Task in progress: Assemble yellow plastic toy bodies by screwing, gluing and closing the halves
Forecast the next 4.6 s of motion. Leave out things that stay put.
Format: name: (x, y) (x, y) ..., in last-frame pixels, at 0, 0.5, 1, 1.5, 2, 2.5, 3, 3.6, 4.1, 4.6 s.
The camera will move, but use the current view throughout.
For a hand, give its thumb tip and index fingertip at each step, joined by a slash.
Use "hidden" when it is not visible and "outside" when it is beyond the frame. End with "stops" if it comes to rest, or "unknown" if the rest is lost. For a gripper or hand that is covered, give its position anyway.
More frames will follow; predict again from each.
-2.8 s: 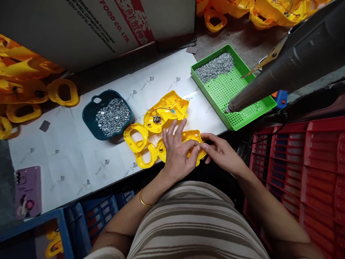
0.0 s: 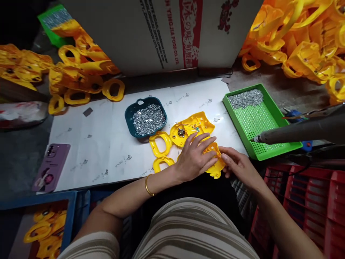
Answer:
yellow toy body half with ring handle: (188, 129) (184, 133) (188, 131) (194, 129) (195, 128) (195, 128) (194, 130) (194, 130) (190, 132) (191, 130)
left hand: (215, 158)/(213, 155) (176, 138)/(174, 136) (177, 134)/(177, 133) (208, 121)/(209, 120) (207, 121)/(209, 121) (206, 119)/(206, 121) (209, 120)/(206, 124) (207, 121)/(207, 125) (208, 118)/(210, 112) (212, 119)/(212, 116)
right hand: (221, 155)/(217, 148) (178, 123)/(178, 120) (208, 116)/(207, 116) (214, 116)/(212, 117) (213, 116)/(211, 118) (222, 113)/(216, 111) (216, 118)/(208, 119) (208, 115)/(208, 124) (208, 114)/(206, 122) (210, 114)/(205, 116)

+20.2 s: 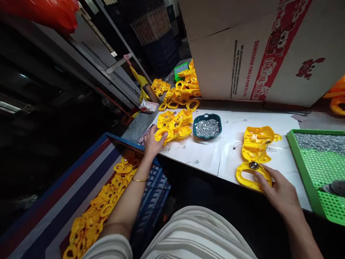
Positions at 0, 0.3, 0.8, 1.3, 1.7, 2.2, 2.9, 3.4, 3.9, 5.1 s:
yellow toy body half with ring handle: (256, 152) (257, 151) (264, 154) (269, 154) (271, 153) (271, 151) (274, 151) (274, 151) (274, 151) (271, 151)
yellow toy body half with ring handle: (171, 126) (176, 124) (207, 129) (231, 144) (235, 141) stops
small round black speaker with wires: (254, 165) (257, 164) (264, 169) (264, 169) (267, 170) (267, 169) (271, 165) (270, 167) (291, 165) (263, 153)
left hand: (166, 134)/(157, 126) (171, 135)/(165, 129) (212, 167)/(205, 147) (230, 179)/(227, 161) (251, 181)/(250, 165) (261, 175)/(260, 163) (267, 166)/(264, 167) (266, 160)/(265, 161) (253, 142)/(254, 145) (259, 164)/(261, 151)
right hand: (256, 172)/(258, 166) (262, 172)/(263, 164) (271, 178)/(272, 170) (268, 177)/(273, 171) (271, 176)/(272, 171) (271, 176)/(267, 172) (273, 171)/(267, 164) (270, 173)/(269, 170) (291, 171)/(292, 166) (264, 159)/(265, 157)

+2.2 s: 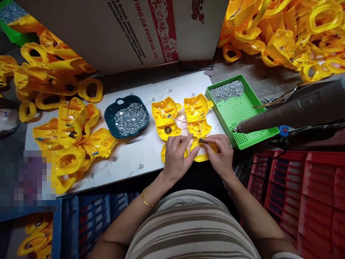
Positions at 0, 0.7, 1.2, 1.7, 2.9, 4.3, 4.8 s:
small round black speaker with wires: (201, 141) (202, 139) (201, 141) (214, 130) (194, 127) (198, 131) (196, 129)
left hand: (199, 148)/(195, 136) (199, 140)/(199, 139) (197, 134)/(197, 134) (183, 119)/(185, 120) (194, 138)/(192, 125) (197, 134)/(193, 123) (175, 118)/(175, 116)
right hand: (206, 143)/(203, 141) (205, 141)/(200, 136) (204, 144)/(203, 140) (216, 134)/(215, 129) (197, 130)/(197, 126) (203, 133)/(200, 129) (202, 126)/(199, 115)

